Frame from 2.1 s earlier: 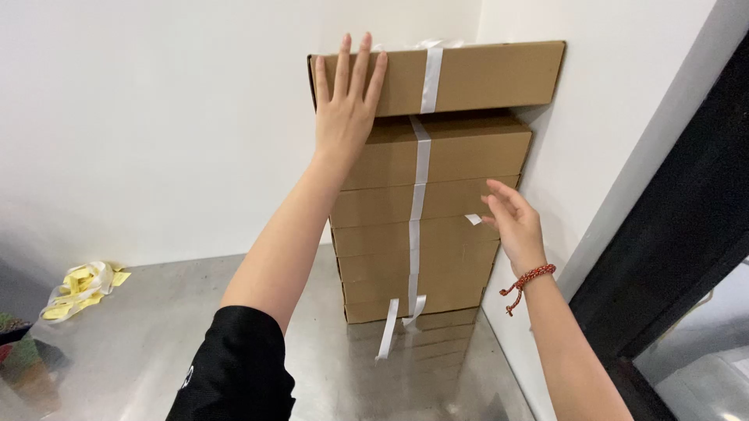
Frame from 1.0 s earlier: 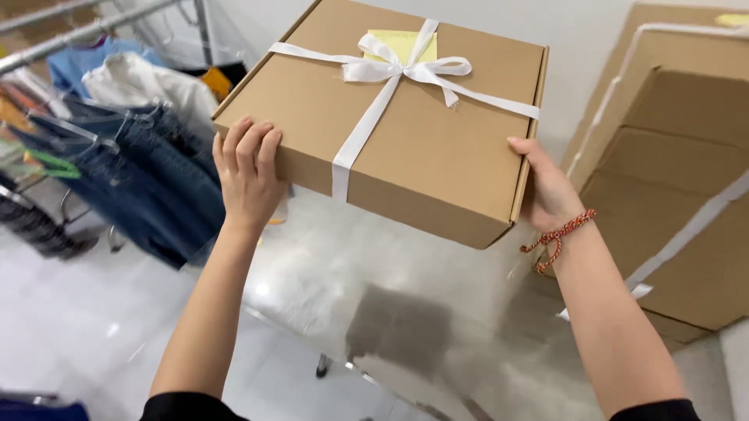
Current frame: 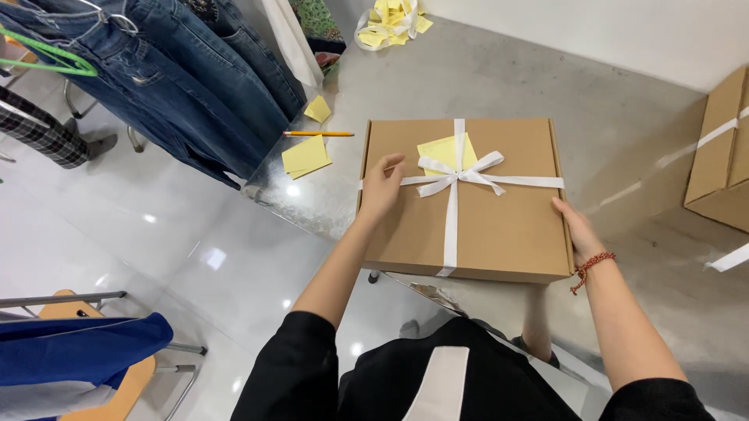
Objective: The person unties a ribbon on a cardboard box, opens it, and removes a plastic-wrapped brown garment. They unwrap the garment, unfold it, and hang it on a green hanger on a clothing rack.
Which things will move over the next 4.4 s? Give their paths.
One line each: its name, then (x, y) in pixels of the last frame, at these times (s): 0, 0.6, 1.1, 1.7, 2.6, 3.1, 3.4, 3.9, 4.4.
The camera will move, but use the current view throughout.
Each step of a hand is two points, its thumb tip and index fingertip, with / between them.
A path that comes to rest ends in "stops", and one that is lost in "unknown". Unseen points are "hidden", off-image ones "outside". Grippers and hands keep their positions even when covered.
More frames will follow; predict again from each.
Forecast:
yellow paper note: (447, 154) (449, 161) (434, 155) (324, 147) (312, 154) (312, 159) (314, 158) (317, 160) (311, 157)
left hand: (402, 165)/(401, 155) (422, 154)/(421, 143) (416, 150)/(411, 152) (311, 139)/(308, 137) (304, 142)/(305, 137) (305, 147)/(308, 140) (306, 147)/(307, 141) (302, 149)/(303, 151) (318, 133)/(322, 132)
right hand: (551, 199)/(545, 200) (506, 185)/(515, 169) (455, 178)/(454, 164) (331, 142)/(333, 133) (355, 149)/(361, 132) (357, 150)/(361, 134) (358, 148)/(361, 133) (357, 148)/(360, 139) (359, 129)/(354, 123)

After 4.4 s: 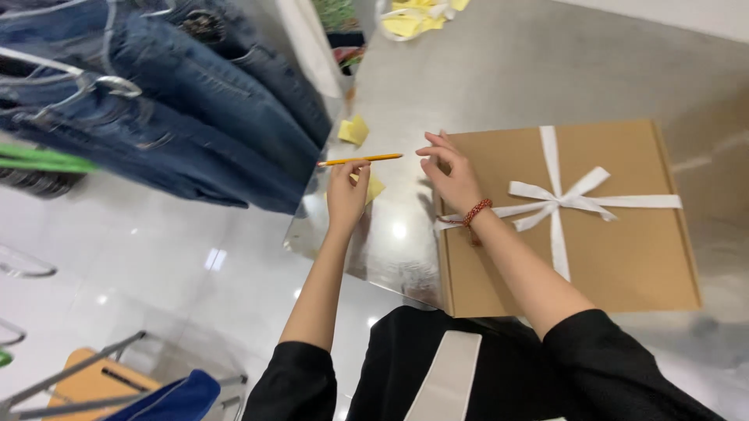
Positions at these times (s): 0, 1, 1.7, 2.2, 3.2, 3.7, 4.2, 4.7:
white ribbon: (558, 202) (556, 218) (571, 248) (534, 241) (590, 239) (596, 251) (604, 268) (569, 280)
left hand: (367, 167)/(368, 163) (530, 260)/(522, 264) (577, 342)/(567, 336) (498, 284)/(491, 280) (508, 299)/(503, 296) (610, 299)/(584, 281) (604, 308)/(572, 286) (552, 348)/(518, 316)
right hand: (424, 162)/(416, 153) (600, 227)/(594, 228) (605, 228)/(597, 222) (610, 250)/(605, 225) outside (642, 316)/(642, 293) (582, 357)/(572, 336) (562, 378)/(555, 371)

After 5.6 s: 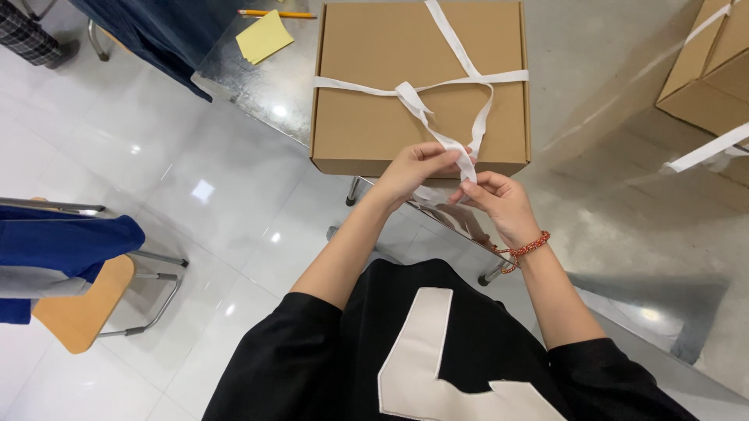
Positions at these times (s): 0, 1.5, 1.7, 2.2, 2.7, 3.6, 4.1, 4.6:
brown cardboard box: (421, 89) (421, 89) (436, 88) (433, 93) (437, 88) (439, 82) (442, 87) (446, 92)
white ribbon: (439, 117) (505, 72) (504, 66) (494, 91) (453, 49) (426, 56) stops
left hand: (464, 151)/(466, 154) (433, 79)/(443, 76) (444, 64)/(454, 62) (474, 95)/(481, 76) (417, 1)/(416, 2) (370, 44)/(362, 13) (367, 39)/(356, 9) (383, 50)/(375, 10)
right hand: (462, 184)/(460, 183) (552, 165)/(594, 145) (497, 131)/(527, 104) (439, 115)/(463, 93) (441, 105)/(471, 84) (478, 127)/(514, 108) (501, 151)/(474, 172) (493, 123)/(491, 141)

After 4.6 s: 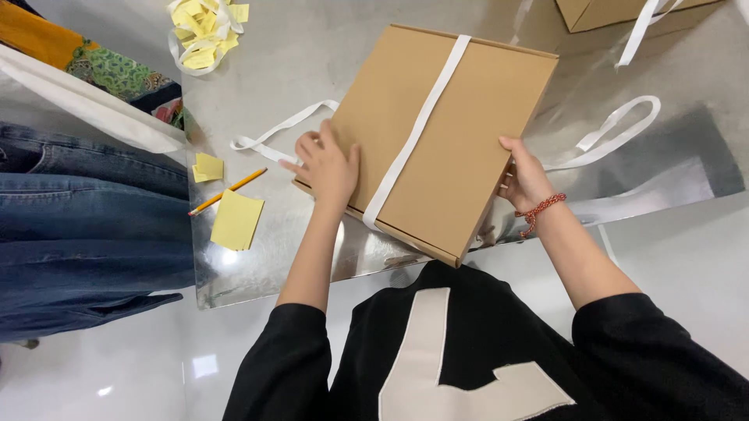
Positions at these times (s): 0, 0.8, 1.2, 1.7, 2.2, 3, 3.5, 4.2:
brown cardboard box: (433, 140) (554, 166) (562, 82) (489, 53) (480, 61) (470, 100) stops
white ribbon: (419, 129) (354, 138) (369, 137) (395, 139) (423, 165) (472, 325) outside outside
left hand: (356, 149)/(326, 125) (322, 78)/(334, 90) (346, 136)/(340, 128) (365, 155)/(364, 130) (407, 185)/(400, 178) (399, 381)/(392, 386) outside outside
right hand: (501, 136)/(497, 148) (687, 136)/(672, 137) (663, 76)/(640, 80) (530, 51)/(516, 72) (535, 89)/(523, 115) (539, 194)/(527, 187) (484, 366)/(467, 358) outside

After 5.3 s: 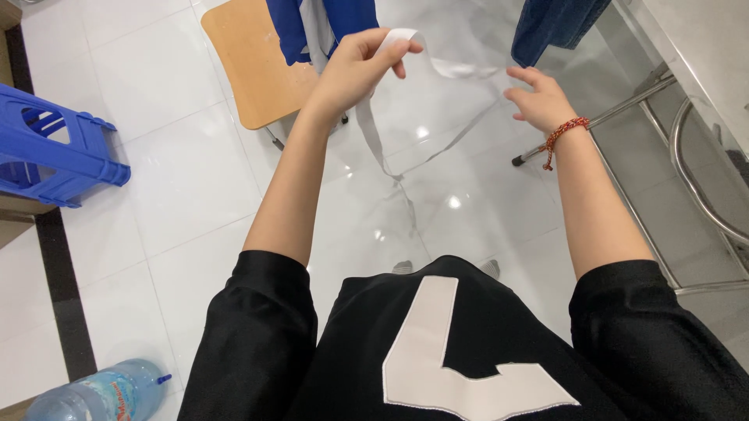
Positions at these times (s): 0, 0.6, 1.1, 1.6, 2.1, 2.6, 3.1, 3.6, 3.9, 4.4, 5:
white ribbon: (410, 117) (442, 125) (443, 127) (455, 131) (502, 118) (503, 123) (481, 114) (467, 104) (460, 99) (438, 100) (436, 101)
left hand: (404, 41)/(422, 54) (481, 32)/(488, 55) (470, 78)/(447, 98) (478, 91)/(474, 87) (533, 89)/(532, 100) (544, 72)/(562, 81) (520, 36)/(534, 26) (504, 41)/(510, 3) (495, 44)/(485, 39) (468, 56)/(469, 27) (455, 59)/(463, 11)
right hand: (509, 91)/(506, 71) (516, 38)/(468, 47) unknown

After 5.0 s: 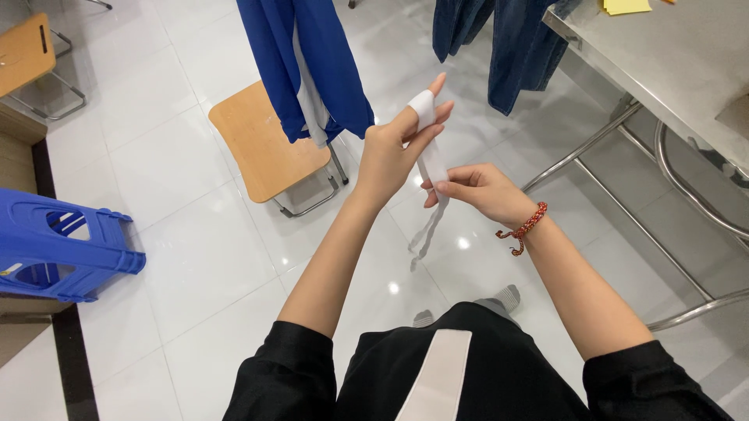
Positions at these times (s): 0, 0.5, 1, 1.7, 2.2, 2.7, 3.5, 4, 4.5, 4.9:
white ribbon: (432, 161) (439, 171) (448, 152) (432, 172) (446, 171) (473, 174) (486, 185) (449, 190) stops
left hand: (443, 125)/(443, 89) (414, 147)/(445, 150) (454, 180)/(469, 184) (442, 114)/(456, 111) (440, 128)/(440, 120) (433, 151)/(462, 161) (506, 208)/(512, 194) (460, 156)/(458, 138) (454, 156)/(461, 143) (457, 156)/(464, 142)
right hand: (434, 186)/(423, 187) (433, 131)/(421, 132) (446, 91)/(432, 91) (434, 191)/(415, 202) (457, 204)/(445, 212) (469, 153)/(455, 155) (500, 138)/(467, 154) (450, 206)/(436, 223) (454, 209)/(438, 218) (453, 214)/(453, 219)

